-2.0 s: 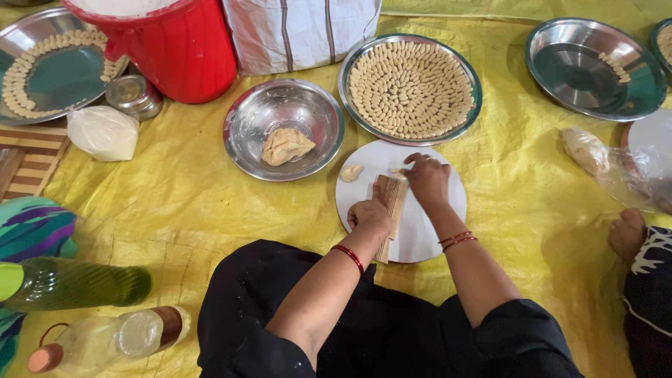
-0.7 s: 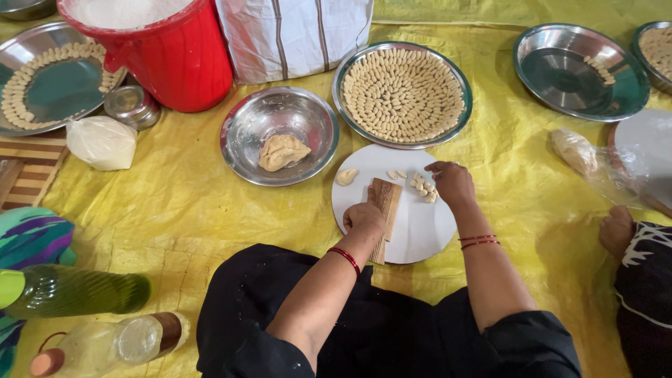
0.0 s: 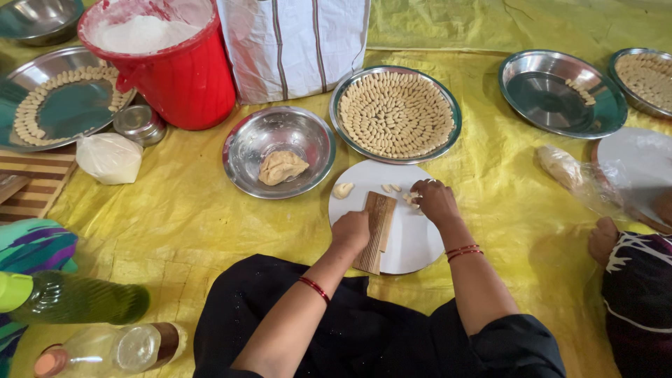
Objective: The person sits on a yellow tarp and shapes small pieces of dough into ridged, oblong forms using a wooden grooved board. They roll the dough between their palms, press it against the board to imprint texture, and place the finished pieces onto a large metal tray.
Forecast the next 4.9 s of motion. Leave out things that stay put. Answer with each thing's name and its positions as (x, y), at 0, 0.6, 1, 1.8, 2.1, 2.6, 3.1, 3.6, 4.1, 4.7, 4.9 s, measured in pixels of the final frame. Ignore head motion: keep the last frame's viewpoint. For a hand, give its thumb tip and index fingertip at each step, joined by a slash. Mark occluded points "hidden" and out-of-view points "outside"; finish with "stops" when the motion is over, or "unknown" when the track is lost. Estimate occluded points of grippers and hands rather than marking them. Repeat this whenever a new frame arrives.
small dough piece: hidden (412, 198) (413, 200) hidden hidden hidden hidden hidden (392, 207) (383, 208) (380, 209)
left hand: (362, 224)/(364, 222) (361, 176)/(361, 171) (352, 154)/(355, 150) (360, 172)/(392, 160) (369, 170)/(404, 161) (384, 176)/(435, 181) (375, 182)/(416, 199) (335, 184)/(379, 182) (372, 219)/(366, 202) (369, 228)/(367, 199) (369, 231)/(364, 198)
right hand: (414, 200)/(415, 192) (417, 199)/(418, 192) (419, 197)/(421, 199) (369, 199)/(357, 178) (354, 214)/(348, 160) (341, 218)/(354, 161) (348, 214)/(354, 165) (357, 226)/(357, 212) (391, 211)/(396, 205) (378, 215)/(388, 197) (380, 208)/(391, 193)

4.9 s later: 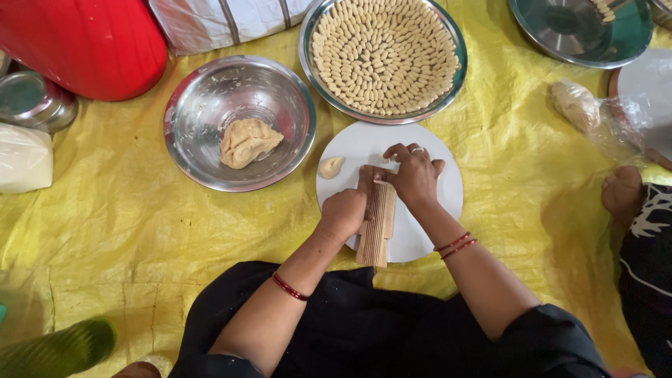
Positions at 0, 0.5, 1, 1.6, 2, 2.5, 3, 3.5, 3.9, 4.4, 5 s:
small dough piece: (379, 181) (385, 164) (386, 164) (385, 162) (398, 146) (405, 148) stops
ridged dough piece: (385, 157) (385, 157) (388, 153) (392, 147) (394, 143) stops
left hand: (367, 208)/(358, 168) (372, 214)/(358, 168) (372, 202)/(358, 170) (372, 201)/(357, 169) (367, 199)/(356, 168) (380, 233)/(391, 193) (388, 211)/(389, 178) (339, 184)/(392, 149) (356, 168)/(391, 154) (332, 176)/(376, 157) (355, 177)/(404, 175)
right hand: (378, 179)/(389, 159) (385, 168)/(393, 155) (403, 168)/(387, 156) (396, 166)/(379, 160) (403, 145)/(394, 143) (443, 152)/(431, 143) (441, 188)/(448, 178) (339, 202)/(331, 164) (328, 225)/(321, 162) (309, 240)/(310, 172) (307, 236)/(312, 167)

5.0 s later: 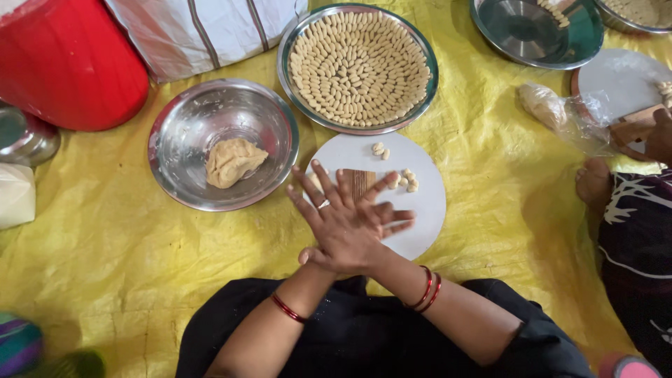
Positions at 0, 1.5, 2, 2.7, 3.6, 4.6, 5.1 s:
small dough piece: hidden (368, 193) (373, 181) (379, 164) stops
left hand: (340, 187)/(387, 180) (361, 226)/(355, 166) (361, 233)/(350, 164) (364, 234)/(351, 165) (365, 187)/(354, 157) stops
right hand: (298, 249)/(296, 182) (361, 200)/(363, 191) (362, 191)/(364, 169) (392, 150)/(404, 137) (417, 183)/(418, 171) (418, 178)/(424, 166) (419, 177)/(417, 171)

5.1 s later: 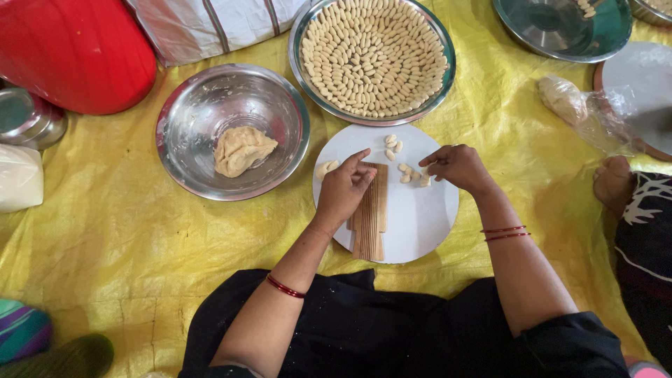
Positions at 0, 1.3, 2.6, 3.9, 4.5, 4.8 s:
small dough piece: (427, 169) hidden hidden hidden (371, 178) (375, 167)
left hand: (374, 174)/(369, 150) (349, 163)/(375, 143) (331, 169)/(352, 191) (371, 215)/(364, 150) stops
right hand: (429, 170)/(427, 164) (321, 201)/(324, 141) (299, 236)/(291, 170) (366, 192)/(371, 182) (368, 177)/(377, 156) (375, 160)/(386, 147)

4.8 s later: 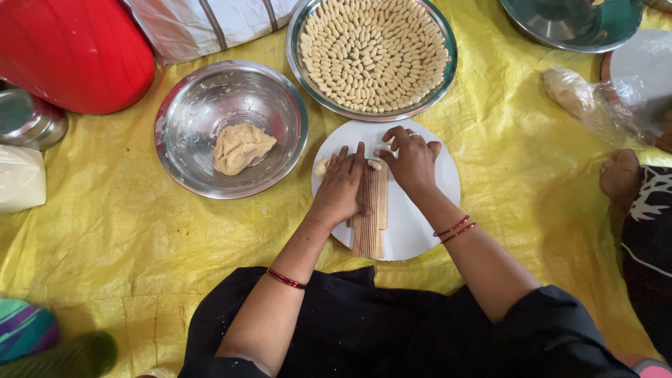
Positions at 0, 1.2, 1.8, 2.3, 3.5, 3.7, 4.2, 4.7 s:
small dough piece: hidden (420, 172) (405, 162) hidden hidden hidden (338, 192) hidden
left hand: (371, 216)/(361, 144) (370, 216)/(362, 144) (373, 165)/(357, 137) (340, 160)/(381, 143) (329, 158)/(357, 175) (321, 152)/(363, 157) (296, 143)/(341, 130) (366, 216)/(365, 151)
right hand: (375, 156)/(386, 143) (423, 185)/(423, 169) (407, 170)/(409, 158) (325, 203)/(318, 143) (301, 238)/(289, 166) (339, 204)/(303, 151) (338, 198)/(342, 183) (364, 194)/(372, 182)

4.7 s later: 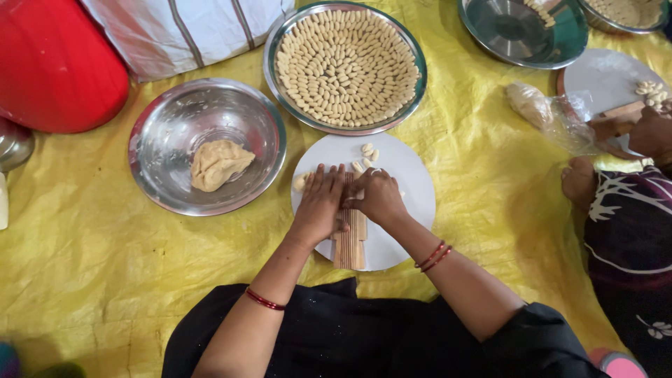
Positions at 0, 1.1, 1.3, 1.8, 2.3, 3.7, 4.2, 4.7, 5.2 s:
small dough piece: hidden (398, 190) (397, 186) hidden hidden hidden hidden (349, 238) (356, 185)
left hand: (347, 227)/(342, 164) (344, 228)/(334, 157) (345, 219)/(336, 162) (350, 220)/(332, 194) (343, 225)/(331, 203) (312, 188)/(368, 151) (320, 186)/(384, 168) (296, 188)/(360, 167) (339, 159)/(344, 151)
right hand: (345, 206)/(352, 194) (399, 146)/(410, 138) (399, 187)/(404, 171) (396, 183)/(395, 180) (403, 177)/(401, 177) (321, 290)/(296, 204) (314, 301)/(300, 208) (374, 194)/(337, 178) (359, 190)/(358, 181)

